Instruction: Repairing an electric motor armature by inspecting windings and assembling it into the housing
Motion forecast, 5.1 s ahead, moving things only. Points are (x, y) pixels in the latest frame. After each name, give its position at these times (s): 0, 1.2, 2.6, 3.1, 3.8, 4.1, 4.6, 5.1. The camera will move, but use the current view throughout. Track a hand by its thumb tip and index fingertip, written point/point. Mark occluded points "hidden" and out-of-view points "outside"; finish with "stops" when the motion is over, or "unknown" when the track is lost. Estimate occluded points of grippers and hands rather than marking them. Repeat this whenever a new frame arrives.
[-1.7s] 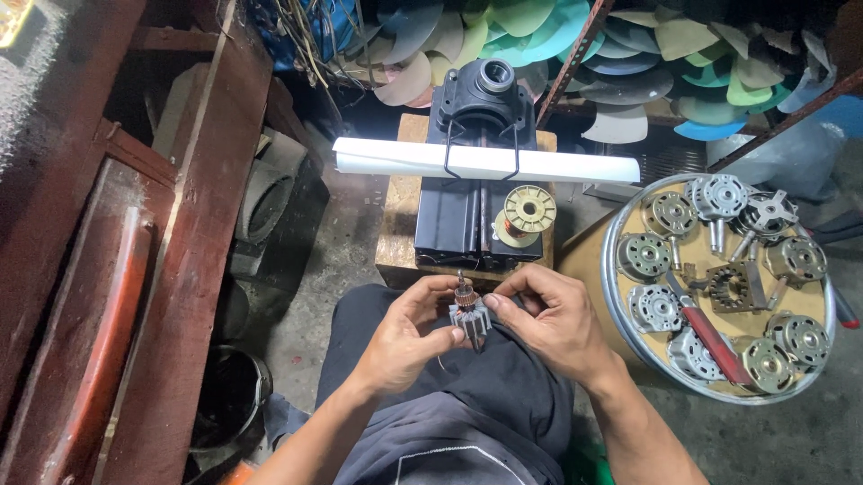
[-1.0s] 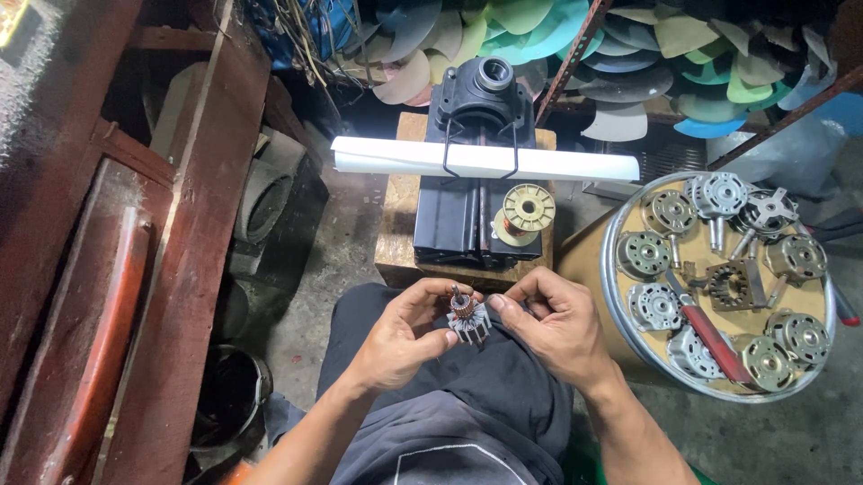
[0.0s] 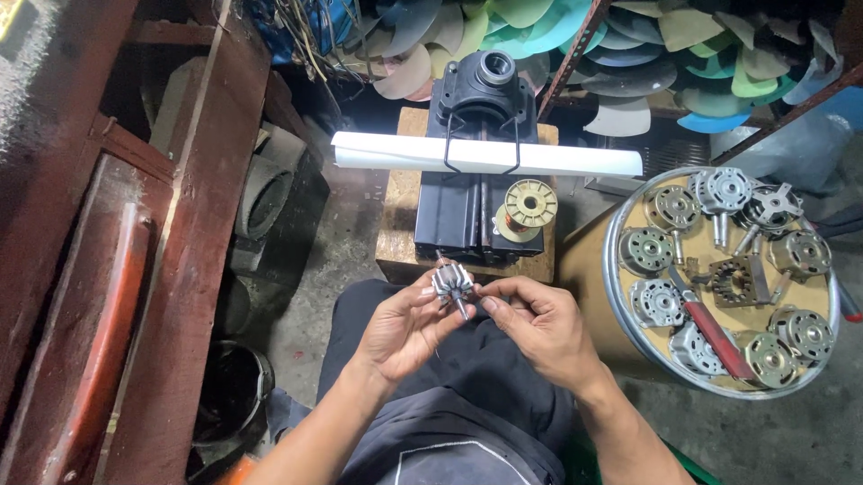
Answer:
small motor armature with copper commutator: (452, 282) (456, 294) (460, 307) stops
thin copper wire strand: hidden (467, 278) (466, 282) (475, 291) stops
left hand: (434, 296)/(450, 266) (446, 276)/(456, 279) (465, 326)/(457, 280) (455, 329)/(456, 288) (454, 330)/(450, 291) (453, 332)/(453, 297) stops
right hand: (488, 306)/(482, 304) (470, 280)/(469, 278) (475, 286)/(474, 285) (486, 289)/(486, 289) (485, 291)/(487, 291) stops

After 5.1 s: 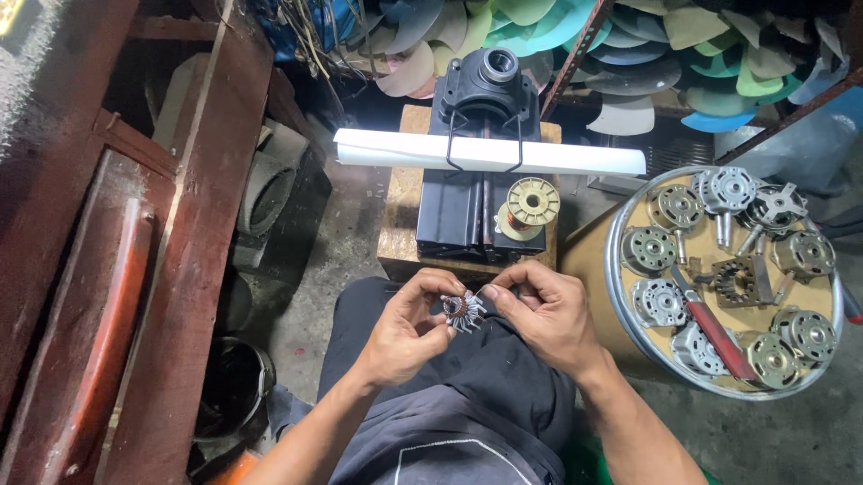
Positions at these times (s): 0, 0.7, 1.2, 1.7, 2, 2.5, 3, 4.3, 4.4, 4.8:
small motor armature with copper commutator: (462, 311) (464, 313) (463, 319) (466, 329) (477, 359) (452, 323) (463, 322) (462, 314) (463, 314) (448, 288)
thin copper wire strand: (480, 290) (480, 290) (484, 294) (481, 289) (479, 298) (483, 287) (482, 312) (481, 293) stops
left hand: (456, 330)/(455, 296) (457, 334)/(458, 295) (454, 341)/(458, 292) (460, 354)/(475, 300) (467, 367)/(490, 337) (429, 331)/(454, 289) (453, 341)/(460, 292) (456, 332)/(458, 299) (456, 333)/(456, 298) (433, 302)/(444, 263)
right hand: (491, 292)/(494, 292) (490, 291)/(493, 291) (496, 286)/(489, 301) (488, 283)/(484, 284) (473, 285)/(475, 285) (498, 280)/(491, 282) (489, 310)/(484, 300) (490, 289)/(494, 292) (490, 289)/(494, 292) (481, 291)/(473, 290)

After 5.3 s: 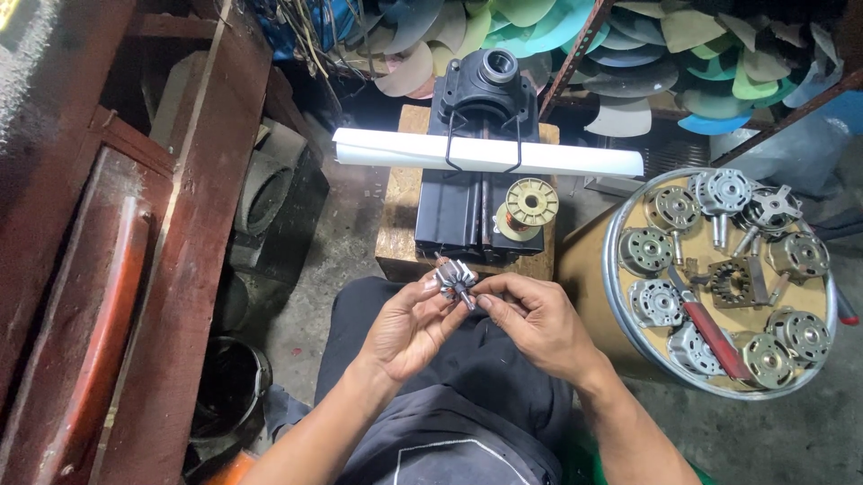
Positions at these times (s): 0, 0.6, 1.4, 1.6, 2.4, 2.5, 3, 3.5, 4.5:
small motor armature with copper commutator: (453, 280) (455, 295) (463, 304) (465, 304) (462, 304) (462, 307) (461, 309) (458, 308) (445, 312)
thin copper wire strand: (460, 280) (443, 264) (454, 264) (455, 264) (477, 288) (477, 288) (480, 289) (481, 288) hidden
left hand: (437, 285)/(449, 266) (447, 281)/(458, 283) (458, 290)/(463, 292) (460, 295)/(461, 290) (454, 323)/(460, 275) (452, 326)/(459, 282) (450, 326)/(455, 284) (449, 326)/(452, 284) (430, 324)/(436, 290)
right hand: (479, 298)/(468, 292) (478, 291)/(470, 291) (476, 279)/(473, 276) (476, 282)/(474, 280) (487, 288)/(486, 285) (489, 290)/(487, 289) (493, 291)/(492, 288) (495, 289)/(494, 286) (478, 325)/(469, 322)

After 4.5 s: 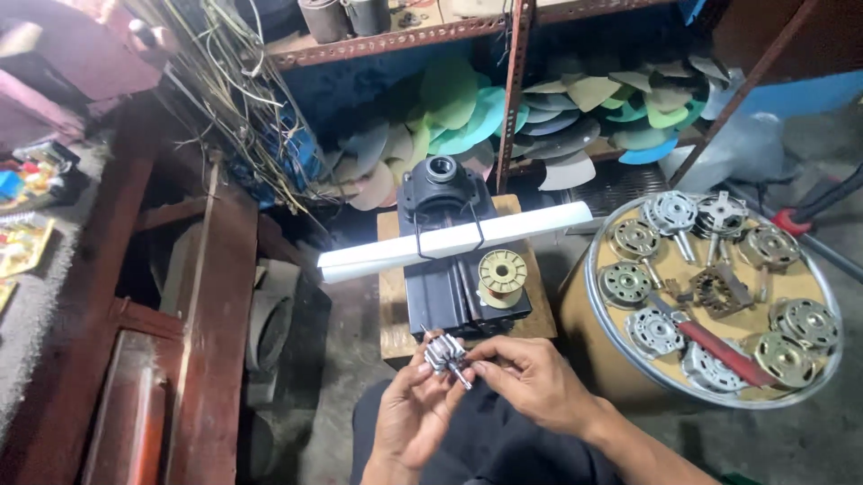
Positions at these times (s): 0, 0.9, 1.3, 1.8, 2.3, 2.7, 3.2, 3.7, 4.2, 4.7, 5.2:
small motor armature with copper commutator: (445, 354) (452, 322) (453, 325) (454, 337) (458, 345) (459, 345) (461, 347) (461, 351) (461, 353) (448, 331) (448, 323)
thin copper wire strand: hidden hidden hidden (441, 307) (450, 307) (458, 314) (465, 320) (476, 334) (473, 333) (473, 338) (456, 320)
left hand: (431, 367)/(436, 334) (434, 329)/(450, 308) (435, 329)/(444, 319) (443, 327)/(455, 326) (452, 331)/(457, 332) (466, 350)/(462, 322) (456, 367)/(455, 322) (454, 368)/(462, 333) (455, 369)/(461, 337) (433, 345)/(449, 308) (431, 330)/(443, 311)
right hand: (476, 367)/(468, 364) (479, 350)/(466, 345) (485, 350)/(473, 348) (472, 341)/(461, 339) (470, 328)/(464, 326) (472, 330)/(470, 330) (477, 329)/(477, 329) (487, 334)/(490, 332) (484, 333)/(488, 332) (480, 335)/(474, 333) (479, 349)/(471, 344)

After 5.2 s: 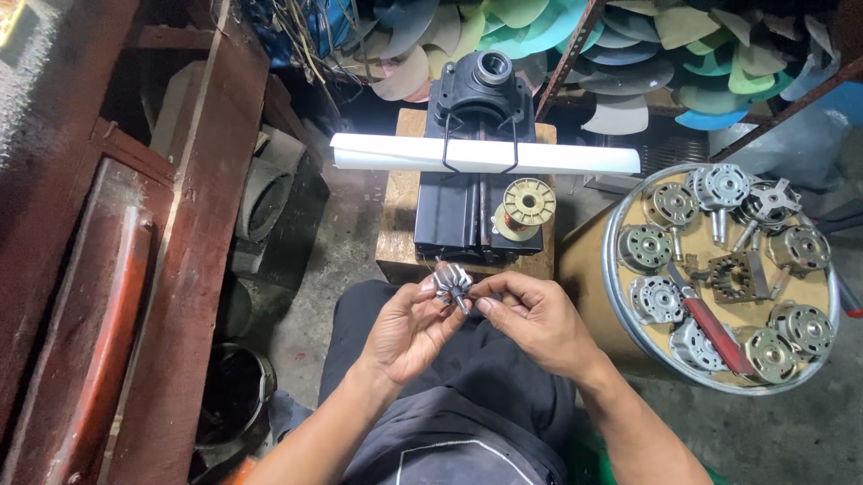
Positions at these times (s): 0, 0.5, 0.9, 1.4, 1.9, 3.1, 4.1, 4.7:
small motor armature with copper commutator: (450, 282) (452, 296) (458, 306) (461, 306) (463, 305) (449, 285) (453, 304) (460, 307)
thin copper wire strand: (459, 277) (442, 260) (453, 261) (460, 263) (473, 288) hidden (450, 260) (460, 264)
left hand: (433, 288)/(446, 269) (447, 287)/(448, 283) (454, 294)/(454, 290) (464, 305)/(462, 292) (460, 326)/(463, 281) (433, 302)/(448, 264) (452, 293)/(450, 288) (463, 301)/(461, 287)
right hand: (483, 307)/(475, 302) (474, 304)/(462, 300) (473, 292)/(466, 291) (475, 289)/(472, 287) (484, 289)/(486, 287) (483, 297)/(475, 296) (475, 300)/(469, 297) (474, 291)/(471, 289)

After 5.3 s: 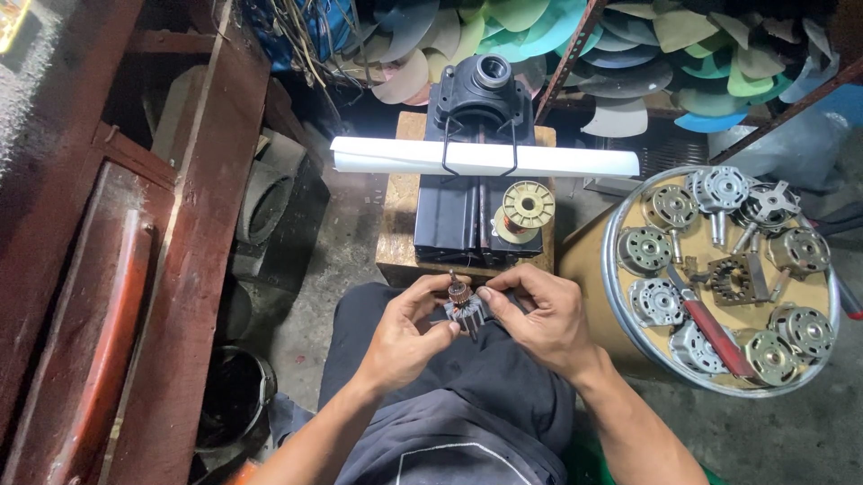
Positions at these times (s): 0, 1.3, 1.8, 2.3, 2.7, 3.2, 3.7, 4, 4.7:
small motor armature with copper commutator: (464, 307) (450, 307) (448, 284) (448, 300) (453, 304) (460, 310) stops
thin copper wire strand: (475, 287) (477, 297) (458, 277) (440, 260) (451, 260) (464, 270) (475, 291) stops
left hand: (455, 327)/(457, 283) (437, 323)/(451, 276) (430, 300)/(448, 264) (444, 291)/(443, 285) (454, 294)/(450, 289) (466, 320)/(465, 287) (453, 331)/(463, 289) stops
right hand: (486, 292)/(487, 288) (484, 294)/(479, 291) (481, 313)/(473, 304) (476, 304)/(469, 303) (476, 294)/(471, 290) (477, 289)/(473, 287) (486, 293)/(485, 290) stops

